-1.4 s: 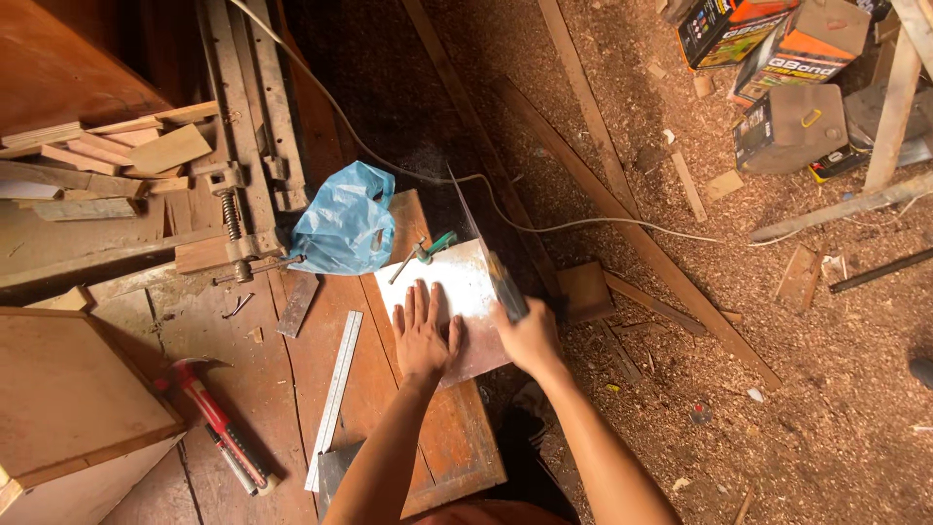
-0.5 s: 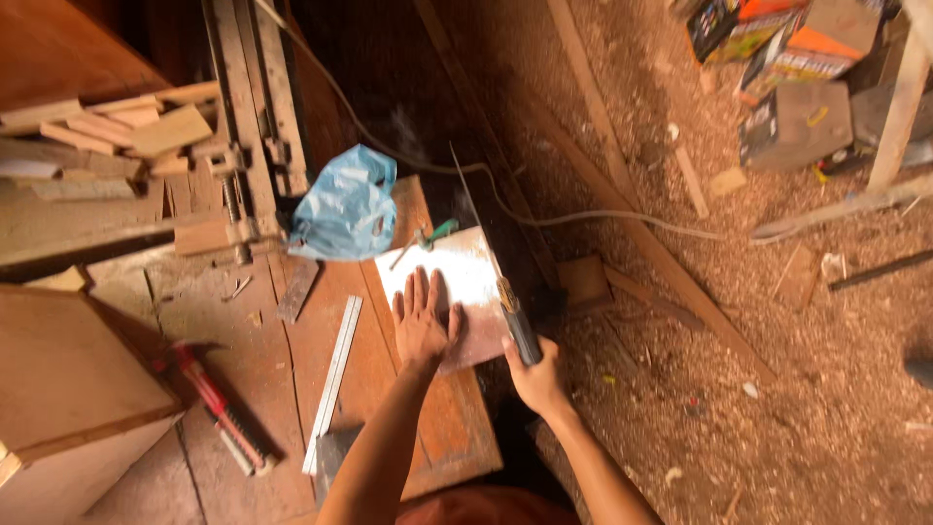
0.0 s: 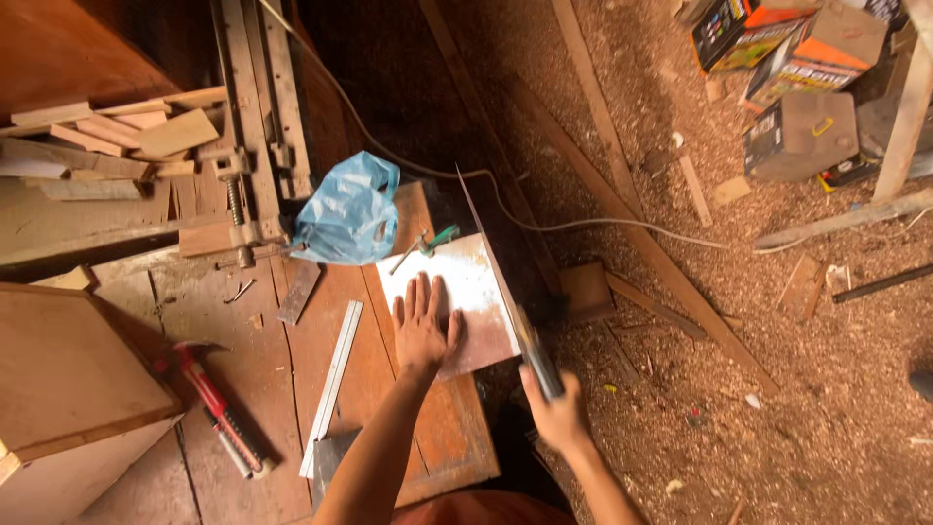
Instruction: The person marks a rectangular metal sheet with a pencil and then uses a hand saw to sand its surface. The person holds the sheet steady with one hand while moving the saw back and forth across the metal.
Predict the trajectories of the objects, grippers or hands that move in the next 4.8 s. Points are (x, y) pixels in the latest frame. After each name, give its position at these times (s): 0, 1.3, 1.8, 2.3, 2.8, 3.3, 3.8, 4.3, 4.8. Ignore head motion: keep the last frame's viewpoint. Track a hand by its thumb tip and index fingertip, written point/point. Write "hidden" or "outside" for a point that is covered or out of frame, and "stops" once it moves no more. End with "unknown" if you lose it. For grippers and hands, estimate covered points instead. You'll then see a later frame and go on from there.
hand saw with black handle: (519, 315) (529, 369) (498, 277) (493, 268) (525, 358) (504, 297) (492, 265) (527, 334) (497, 278)
right hand: (526, 374)/(532, 399) (537, 442)/(547, 451) (500, 329)/(508, 350) (496, 316)/(499, 331) (534, 430)/(540, 450) (507, 355)/(518, 381) (498, 320)/(501, 332) (533, 401)/(543, 428) (497, 335)/(507, 351)

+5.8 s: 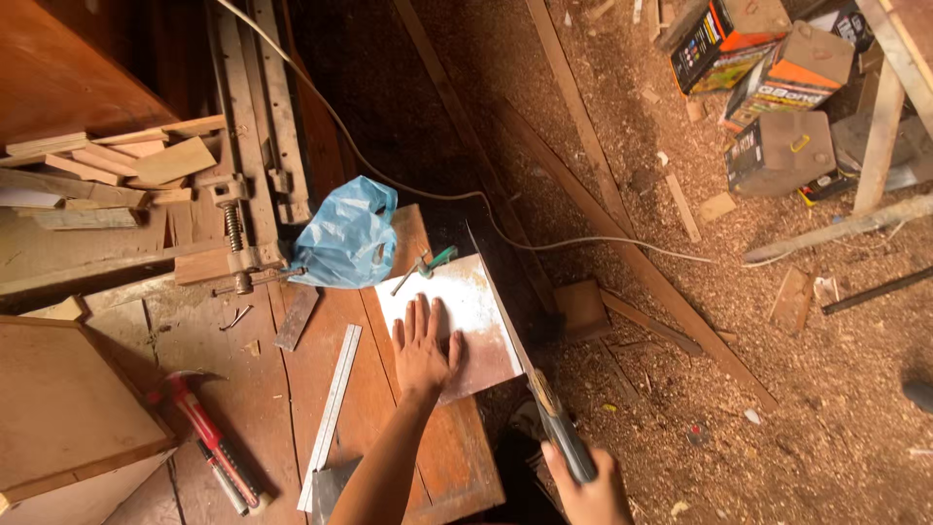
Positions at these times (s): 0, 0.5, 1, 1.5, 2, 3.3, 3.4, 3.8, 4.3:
hand saw with black handle: (534, 373) (521, 343) (488, 270) (529, 369) (529, 367) (487, 278) (505, 308) (498, 293) (526, 373)
right hand: (548, 448)/(553, 466) (529, 412)/(532, 427) (491, 321)/(496, 337) (543, 441)/(550, 463) (541, 438)/(547, 449) (488, 316)/(498, 332) (511, 367)/(516, 387) (504, 342)/(511, 360) (533, 446)/(549, 476)

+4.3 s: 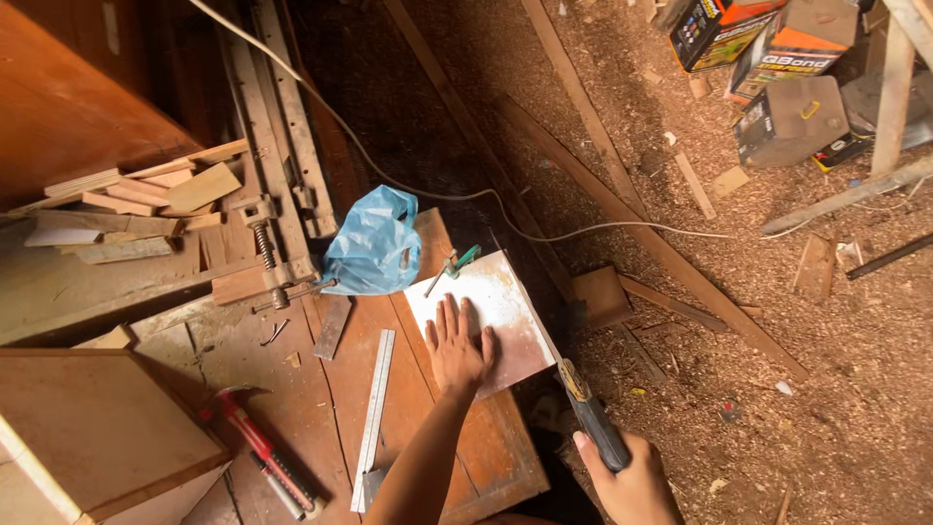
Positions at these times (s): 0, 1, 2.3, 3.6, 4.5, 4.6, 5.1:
hand saw with black handle: (564, 365) (522, 276) (541, 306) (563, 363) (527, 288) (518, 267) (570, 351)
right hand: (578, 435)/(595, 464) (526, 326)/(532, 340) (552, 362)/(560, 381) (582, 433)/(588, 448) (532, 337)/(538, 357) (519, 309)/(526, 325) (588, 418)/(600, 440)

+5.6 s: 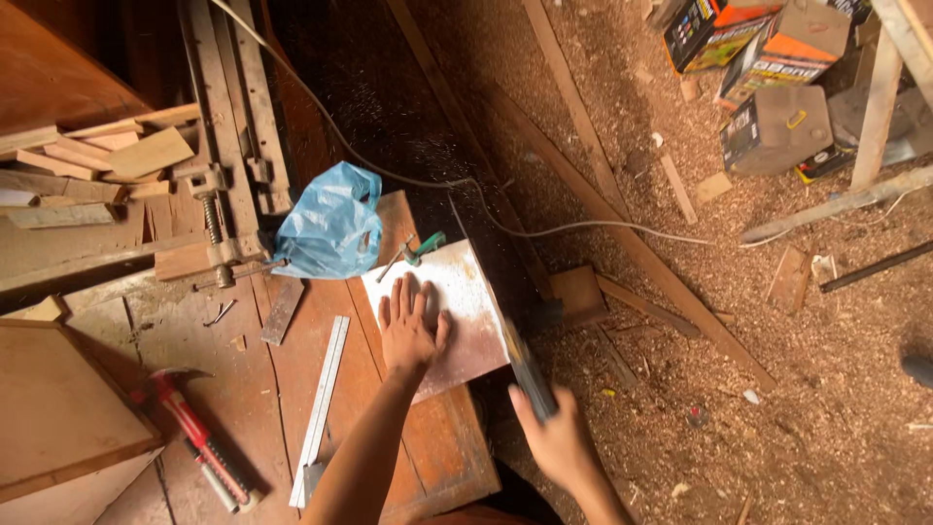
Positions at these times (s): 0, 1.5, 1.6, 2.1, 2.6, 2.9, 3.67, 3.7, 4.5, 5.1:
hand saw with black handle: (510, 330) (519, 348) (523, 364) (506, 317) (493, 282) (527, 365) (531, 374) (529, 373) (522, 361) (537, 376)
right hand: (519, 398)/(529, 413) (533, 420)/(547, 447) (536, 435)/(551, 465) (515, 382)/(523, 397) (498, 337)/(505, 356) (541, 439)/(549, 460) (539, 443)/(547, 470) (542, 447)/(551, 476) (538, 429)/(549, 451) (552, 452)/(564, 478)

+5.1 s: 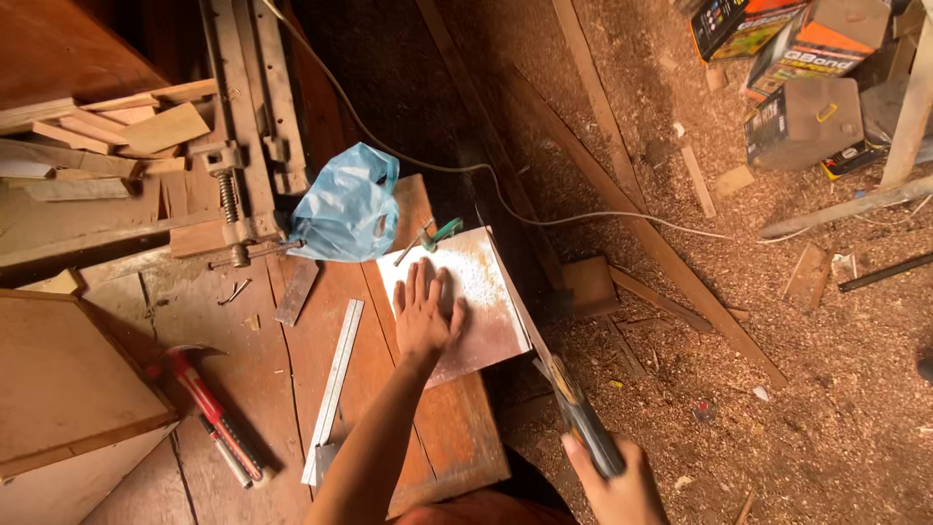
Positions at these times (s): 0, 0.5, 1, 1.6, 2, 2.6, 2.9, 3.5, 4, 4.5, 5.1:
hand saw with black handle: (554, 362) (508, 264) (528, 309) (539, 364) (513, 300) (506, 271) (539, 342) (508, 263) (512, 266) (547, 366) (522, 311)
right hand: (567, 439)/(578, 464) (511, 319)/(521, 338) (534, 370)/(543, 385) (553, 439)/(564, 463) (522, 362)/(531, 382) (510, 320)/(520, 343) (549, 417)/(562, 447) (506, 309)/(519, 332) (511, 306)/(521, 326) (567, 447)/(579, 476) (522, 372)/(534, 397)

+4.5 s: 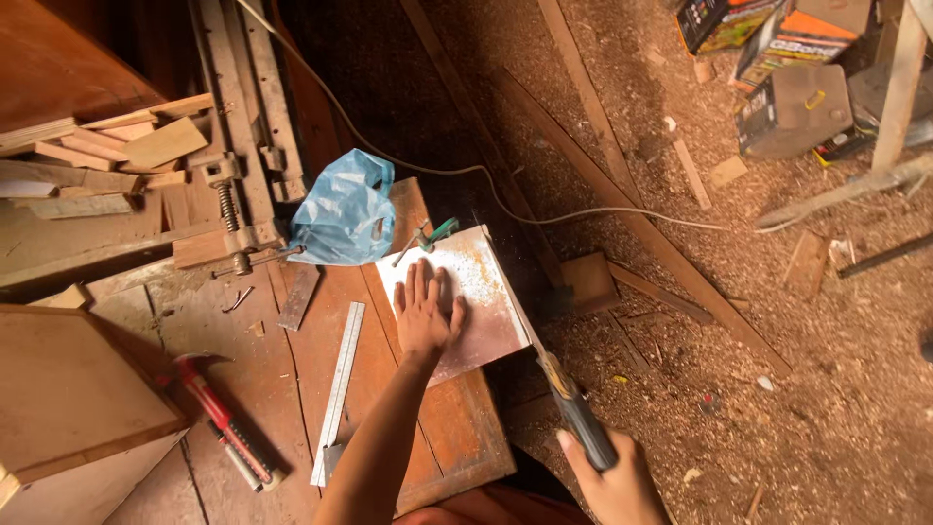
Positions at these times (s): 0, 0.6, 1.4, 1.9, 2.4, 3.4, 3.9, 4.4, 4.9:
hand saw with black handle: (547, 357) (520, 305) (543, 338) (502, 259) (537, 346) (506, 264) (548, 370) (538, 337) (508, 274)
right hand: (568, 436)/(581, 464) (523, 364)/(535, 389) (556, 407)/(565, 429) (505, 307)/(514, 326) (549, 420)/(561, 444) (507, 311)/(517, 326) (566, 450)/(573, 466) (553, 413)/(564, 431) (509, 322)/(519, 347)

